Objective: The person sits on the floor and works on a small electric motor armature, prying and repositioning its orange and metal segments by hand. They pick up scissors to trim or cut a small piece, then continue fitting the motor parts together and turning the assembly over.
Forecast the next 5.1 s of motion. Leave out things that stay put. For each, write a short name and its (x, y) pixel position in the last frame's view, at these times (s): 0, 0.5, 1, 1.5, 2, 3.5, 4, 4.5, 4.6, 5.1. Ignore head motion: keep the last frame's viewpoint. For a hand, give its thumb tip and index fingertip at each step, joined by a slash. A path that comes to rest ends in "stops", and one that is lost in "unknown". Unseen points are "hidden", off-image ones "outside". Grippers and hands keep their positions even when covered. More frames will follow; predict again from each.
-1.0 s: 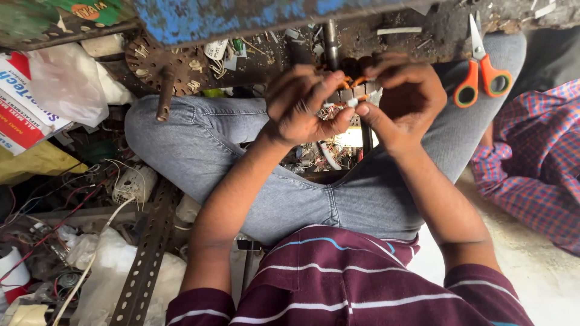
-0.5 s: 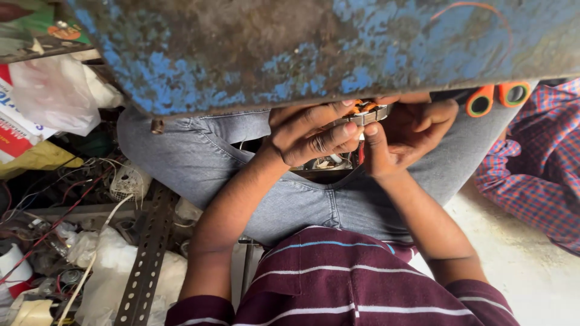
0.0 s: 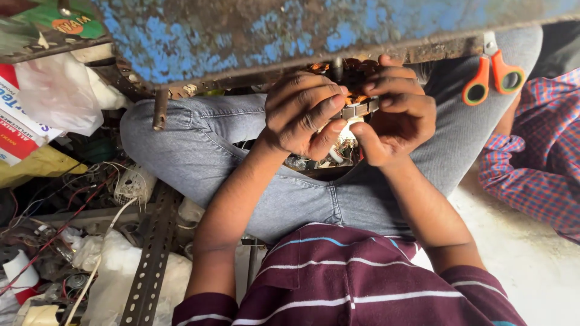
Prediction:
copper-wound motor armature with metal shaft: (353, 101) (361, 128) (326, 98) (326, 100) (358, 86) (342, 95) stops
left hand: (342, 117)/(344, 97) (353, 162)/(349, 91) (320, 100)/(286, 32) (314, 93)/(281, 31) (333, 112)/(322, 15) (324, 113)/(307, 29) (327, 109)/(307, 22) stops
right hand: (356, 124)/(393, 104) (350, 144)/(378, 120) (342, 129)/(360, 115) (349, 131)/(366, 119) (413, 86)/(402, 43) (373, 110)/(355, 62) (375, 108)/(360, 63) stops

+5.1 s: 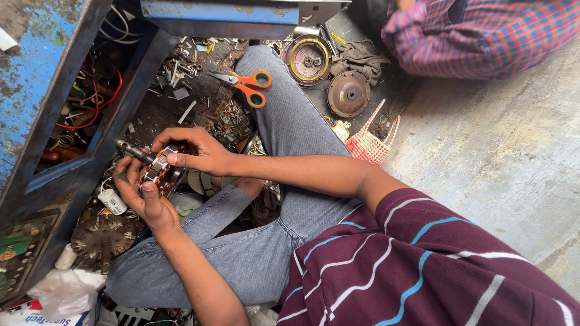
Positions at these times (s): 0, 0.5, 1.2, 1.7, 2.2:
right hand: (169, 161)/(155, 150) (170, 160)/(156, 150) (169, 159)/(155, 148) (162, 172)/(153, 150) (161, 174)/(155, 155)

